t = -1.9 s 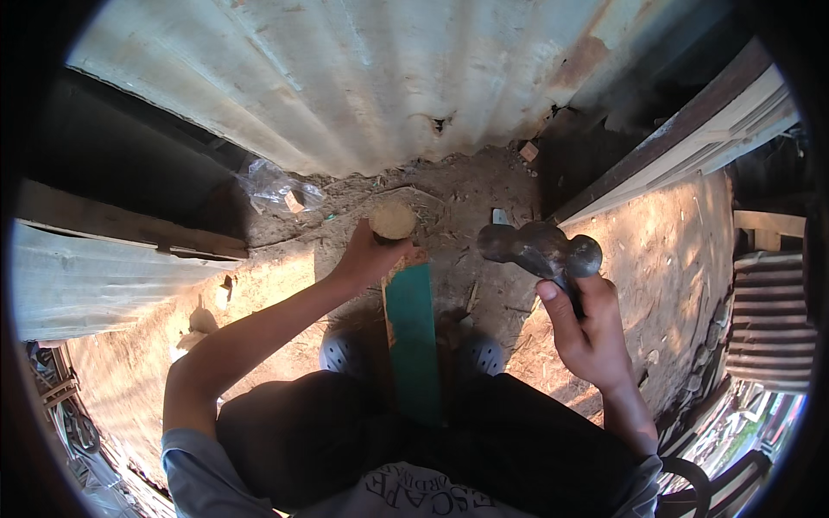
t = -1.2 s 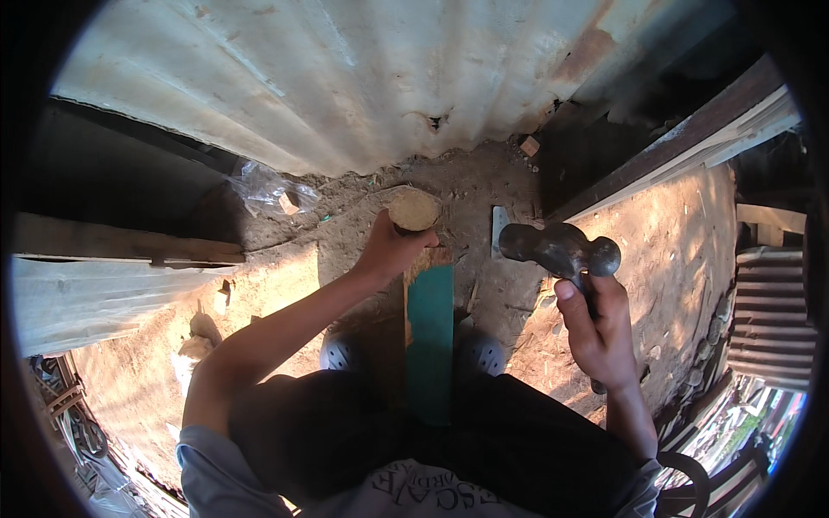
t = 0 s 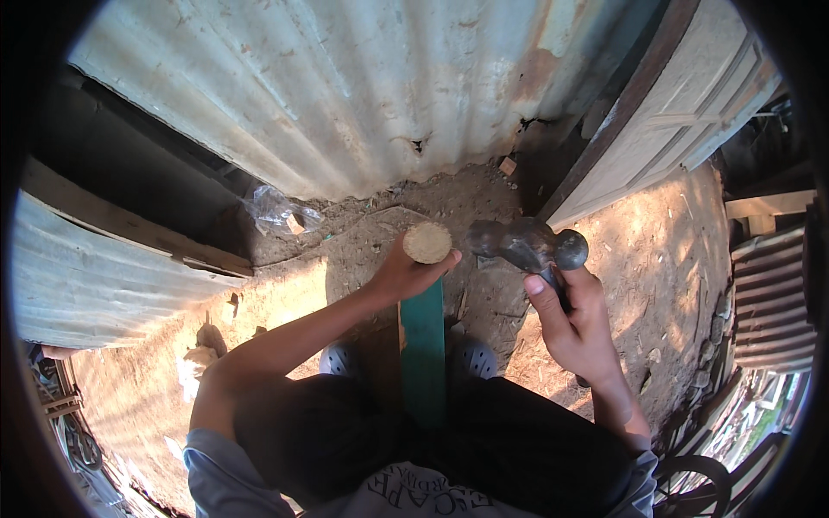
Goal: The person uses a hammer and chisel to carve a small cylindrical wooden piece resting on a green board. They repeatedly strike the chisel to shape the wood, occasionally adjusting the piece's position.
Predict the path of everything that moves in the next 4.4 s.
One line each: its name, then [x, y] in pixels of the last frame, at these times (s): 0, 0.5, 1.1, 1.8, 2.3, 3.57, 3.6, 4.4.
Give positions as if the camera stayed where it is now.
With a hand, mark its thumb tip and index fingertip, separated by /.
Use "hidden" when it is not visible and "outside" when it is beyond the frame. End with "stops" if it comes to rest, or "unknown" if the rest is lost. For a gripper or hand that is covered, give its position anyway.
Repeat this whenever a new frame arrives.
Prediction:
ball-peen hammer: [534, 251] [530, 250] [551, 253] [480, 245] [508, 245] [500, 246] [504, 246] [538, 246]
chisel with round wooden handle: [427, 245] [434, 247] [441, 253] [445, 253] [437, 249] [426, 249] stops
left hand: [457, 258]/[447, 257] [466, 259]/[455, 256] [469, 266]/[462, 257] [474, 266]/[468, 251] [467, 265]/[462, 247] [454, 263]/[445, 255] stops
right hand: [530, 282]/[527, 248] [526, 282]/[521, 247] [539, 285]/[540, 250] [496, 275]/[503, 246] [499, 276]/[509, 250] [499, 277]/[502, 243] [501, 277]/[503, 244] [520, 275]/[523, 238]

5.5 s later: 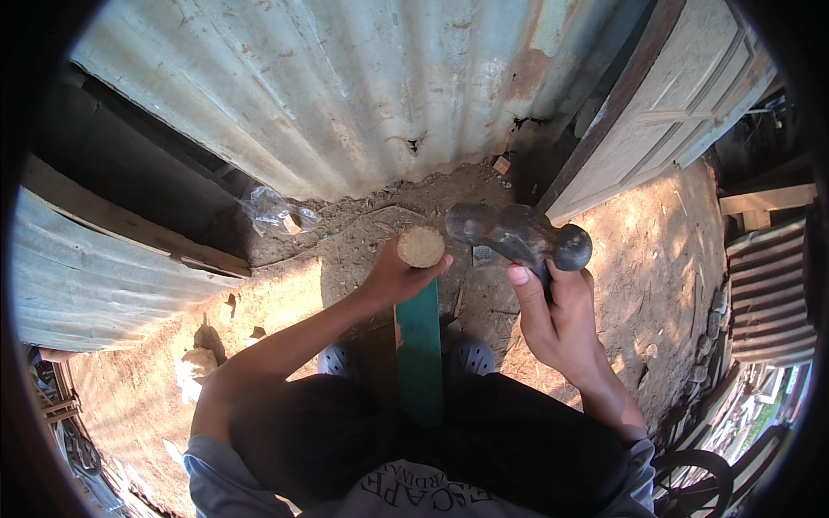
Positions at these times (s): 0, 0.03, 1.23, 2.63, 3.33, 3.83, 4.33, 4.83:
ball-peen hammer: [523, 240] [523, 240] [480, 244] [486, 244] [510, 232] [475, 240] [506, 240] [509, 242]
left hand: [448, 260]/[438, 257] [449, 260]/[439, 256] [451, 263]/[448, 245] [453, 258]/[451, 242] [458, 262]/[450, 252] [457, 269]/[447, 258] stops
right hand: [512, 269]/[509, 238] [512, 270]/[509, 238] [480, 276]/[494, 249] [487, 275]/[502, 249] [483, 263]/[496, 247] [480, 267]/[487, 249] [494, 266]/[497, 240] [496, 269]/[501, 242]

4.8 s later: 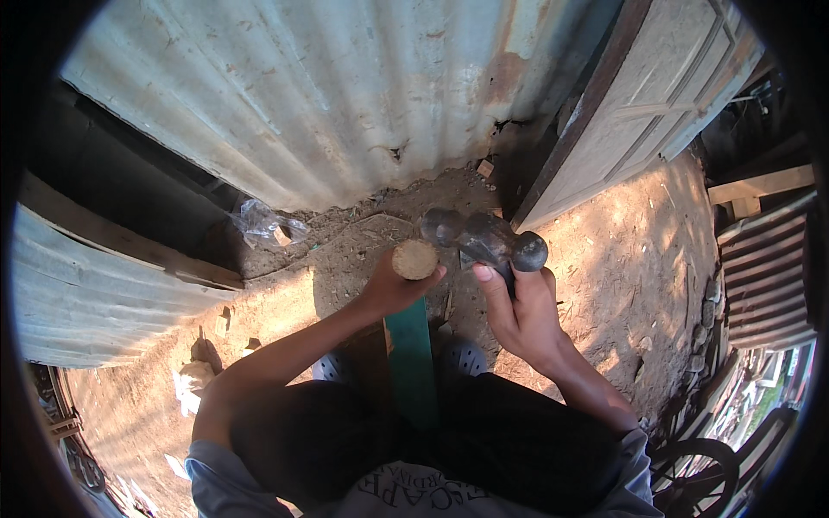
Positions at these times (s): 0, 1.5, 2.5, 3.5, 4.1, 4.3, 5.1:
ball-peen hammer: [488, 243] [488, 245] [478, 241] [456, 261] stops
right hand: [476, 270]/[481, 244] [477, 272]/[478, 245] [464, 273]/[478, 252] [462, 290]/[467, 265] stops

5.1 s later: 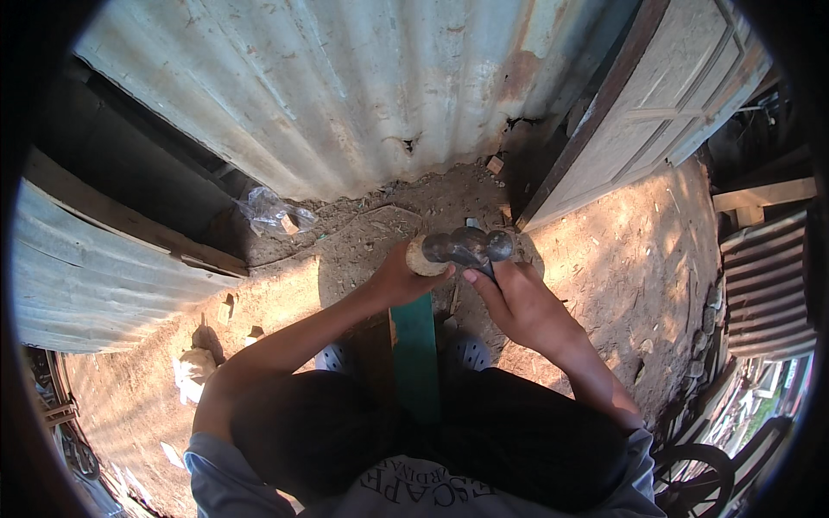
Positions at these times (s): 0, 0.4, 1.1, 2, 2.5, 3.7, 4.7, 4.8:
ball-peen hammer: [471, 250] [472, 249] [472, 250] [472, 249] [473, 251] [472, 250] [494, 230] [505, 226]
chisel with round wooden handle: [422, 258] [423, 257] [424, 258] [424, 257] hidden [424, 259] [456, 241] [464, 237]
right hand: [475, 278]/[479, 252] [474, 278]/[480, 252] [475, 279]/[481, 255] [473, 279]/[481, 260] [475, 279]/[481, 257] [473, 279]/[482, 261] [498, 288]/[508, 243] [510, 286]/[515, 239]

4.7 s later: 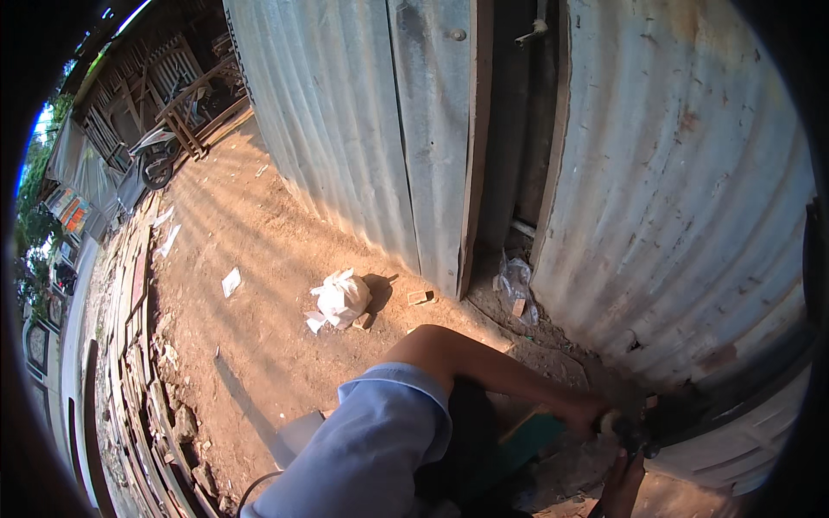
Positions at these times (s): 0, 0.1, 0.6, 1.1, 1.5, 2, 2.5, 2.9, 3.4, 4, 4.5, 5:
ball-peen hammer: [631, 436] [636, 440] [627, 439] [622, 449] [618, 457] [617, 458] [613, 457] [609, 456] [625, 458] [623, 463] [619, 462] [615, 460]
chisel with round wooden handle: [609, 423] [614, 425] [600, 428] [600, 431] [599, 434] [601, 435] [592, 433] [584, 431] [598, 383] [589, 388] [587, 387] [588, 403]
left hand: [591, 442]/[617, 424] [593, 445]/[622, 427] [576, 436]/[604, 423] [579, 436]/[597, 424] [574, 442]/[587, 431] [576, 447]/[590, 438] [579, 455]/[593, 446] [563, 444]/[581, 431] [591, 412]/[592, 405] [583, 416]/[585, 408] [580, 411]/[582, 407] [576, 421]/[586, 411]
right hand: [603, 470]/[624, 451] [607, 475]/[628, 453] [578, 499]/[620, 443] [580, 483]/[620, 446] [583, 484]/[614, 452] [589, 476]/[610, 454] [588, 472]/[600, 458] [596, 466]/[600, 456] [611, 466]/[610, 468] [610, 469]/[610, 467] [605, 470]/[607, 465] [602, 469]/[603, 465]

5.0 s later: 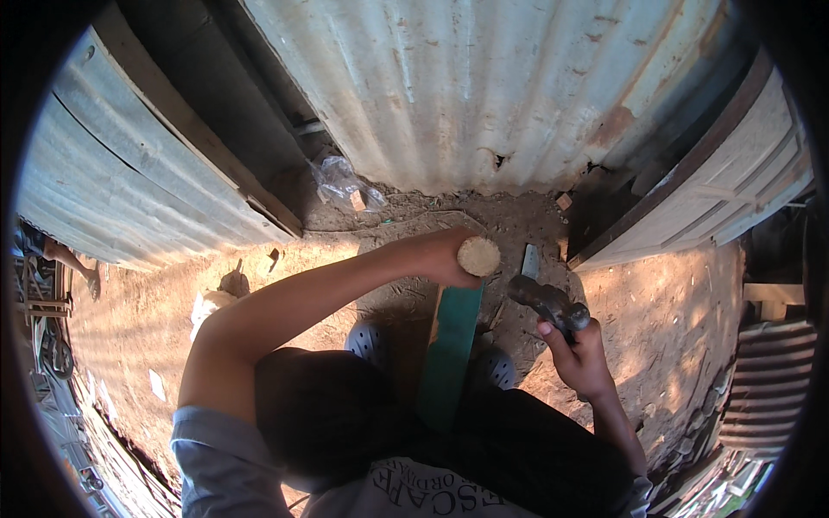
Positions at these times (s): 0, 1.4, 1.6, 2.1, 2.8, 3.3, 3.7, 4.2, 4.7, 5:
ball-peen hammer: [551, 308] [543, 299] [535, 301] stops
left hand: [477, 285]/[483, 266] [483, 307]/[491, 264] stops

